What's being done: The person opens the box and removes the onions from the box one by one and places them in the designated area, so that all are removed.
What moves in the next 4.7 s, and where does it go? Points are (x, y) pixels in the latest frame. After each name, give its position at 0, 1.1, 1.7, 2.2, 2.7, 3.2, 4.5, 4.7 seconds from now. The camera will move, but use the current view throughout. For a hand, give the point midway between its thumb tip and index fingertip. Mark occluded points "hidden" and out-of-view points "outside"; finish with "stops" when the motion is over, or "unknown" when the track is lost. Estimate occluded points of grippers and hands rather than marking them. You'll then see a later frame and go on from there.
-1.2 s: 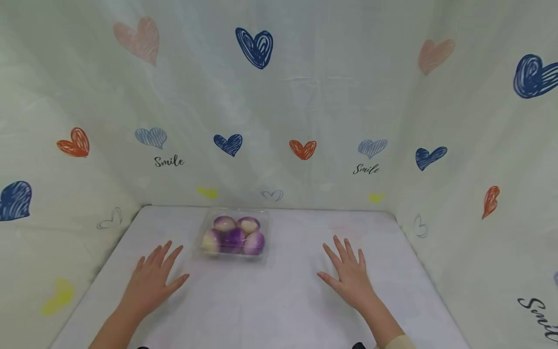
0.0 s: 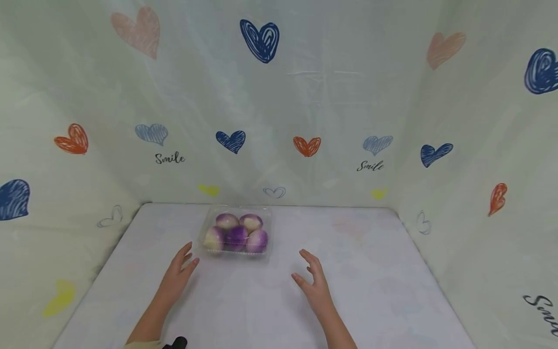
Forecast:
clear plastic clamshell box: (235, 234) (243, 236) (251, 240) stops
mostly white peeled onion: (214, 239) (223, 248) (234, 256) (244, 260) stops
deep purple peeled onion: (235, 238) (245, 242) (253, 244) (260, 243) stops
left hand: (189, 253) (191, 260) (209, 272) (225, 276) (228, 275) (237, 275) (237, 280) (237, 280)
right hand: (294, 264) (259, 275) (250, 282) (247, 283) (245, 281) (243, 281) (240, 283) (239, 284)

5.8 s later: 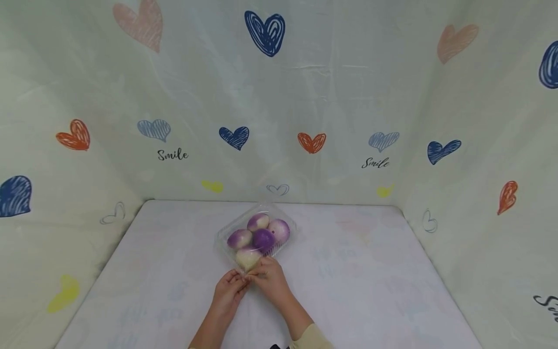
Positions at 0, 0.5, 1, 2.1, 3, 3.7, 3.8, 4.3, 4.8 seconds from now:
clear plastic clamshell box: (257, 238) (258, 238) (258, 239) (254, 247) (256, 249) (249, 245) (249, 245) (244, 246) (242, 248)
mostly white peeled onion: (248, 258) (248, 258) (249, 258) (238, 265) (233, 263) (226, 254) (225, 253) (220, 250) (216, 248)
deep purple peeled onion: (263, 240) (263, 240) (263, 240) (258, 252) (257, 256) (250, 253) (249, 253) (242, 253) (237, 254)
left hand: (241, 278) (241, 278) (241, 278) (221, 281) (210, 280) (204, 276) (205, 278) (220, 284) (231, 290)
right hand: (242, 280) (242, 280) (242, 280) (270, 278) (294, 272) (281, 276) (279, 278) (270, 283) (257, 292)

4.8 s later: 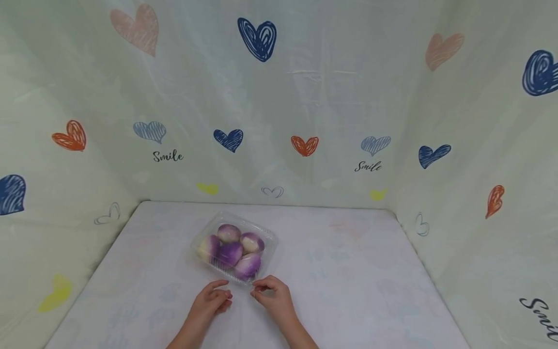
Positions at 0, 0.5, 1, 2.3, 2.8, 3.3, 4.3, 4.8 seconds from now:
clear plastic clamshell box: (235, 248) (232, 249) (231, 249) (228, 255) stops
deep purple peeled onion: (229, 255) (227, 254) (226, 254) (221, 259) (219, 262) (219, 263) (223, 258) (222, 259)
left hand: (224, 291) (235, 296) (236, 295) (225, 302) (222, 307) (220, 305) unknown
right hand: (249, 292) (242, 296) (239, 297) (228, 305) stops

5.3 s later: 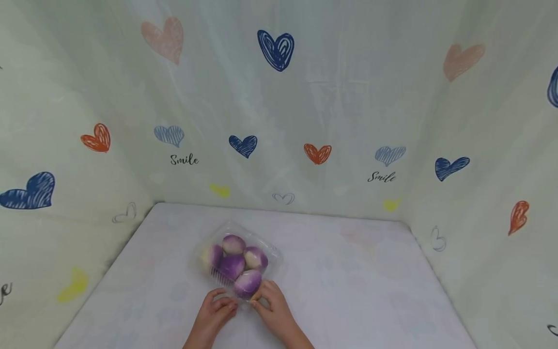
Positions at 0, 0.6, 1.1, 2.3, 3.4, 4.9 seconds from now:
clear plastic clamshell box: (237, 262) (236, 265) (238, 272) (256, 262) (281, 256) (281, 248)
mostly white peeled onion: (210, 258) (209, 265) (210, 278) (231, 274) (257, 269) (257, 268)
deep purple peeled onion: (230, 269) (231, 273) (234, 282) (256, 275) (280, 270) (280, 266)
left hand: (226, 300) (193, 288) unknown
right hand: (245, 306) (261, 301) (273, 292) (299, 240) (325, 217) (320, 198)

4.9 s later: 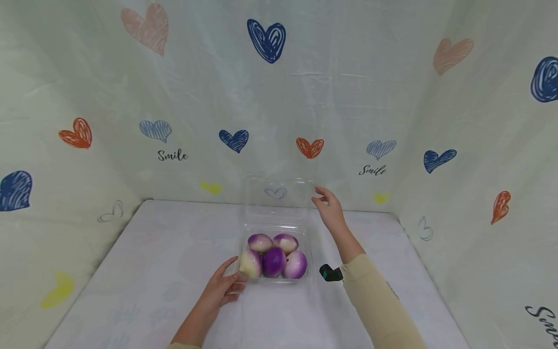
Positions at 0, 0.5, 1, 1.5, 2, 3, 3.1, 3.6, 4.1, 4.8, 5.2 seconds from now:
clear plastic clamshell box: (275, 243) (275, 244) (275, 246) (276, 246) (278, 244) (278, 246) (278, 247) (276, 251) (273, 255) (270, 257) (266, 258)
mostly white peeled onion: (250, 264) (250, 265) (250, 265) (250, 265) (252, 265) (251, 266) (251, 266) (252, 267) (270, 254) (308, 237) (316, 238)
deep purple peeled onion: (274, 262) (273, 264) (273, 264) (273, 264) hidden hidden hidden (271, 279) (271, 280) (264, 278) (261, 280)
left hand: (234, 268) (234, 269) (235, 270) (236, 272) (237, 273) (236, 273) (237, 274) (235, 279) (231, 282) (223, 282) (219, 283)
right hand: (313, 192) (305, 201) (287, 230) (263, 255) (248, 264) (247, 268) (248, 268) (248, 267) (270, 253) (312, 238) (321, 241)

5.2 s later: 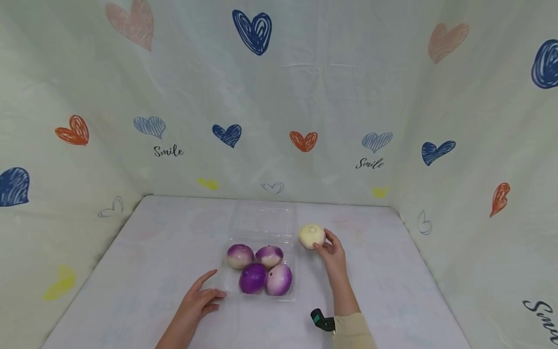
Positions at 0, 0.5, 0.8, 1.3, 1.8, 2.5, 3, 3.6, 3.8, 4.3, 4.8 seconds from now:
mostly white peeled onion: (312, 237) (312, 245) stops
right hand: (317, 239) (318, 247) (316, 249) (315, 249) (314, 250) (315, 253) (319, 254) (283, 262) (269, 268) (254, 275) (249, 277)

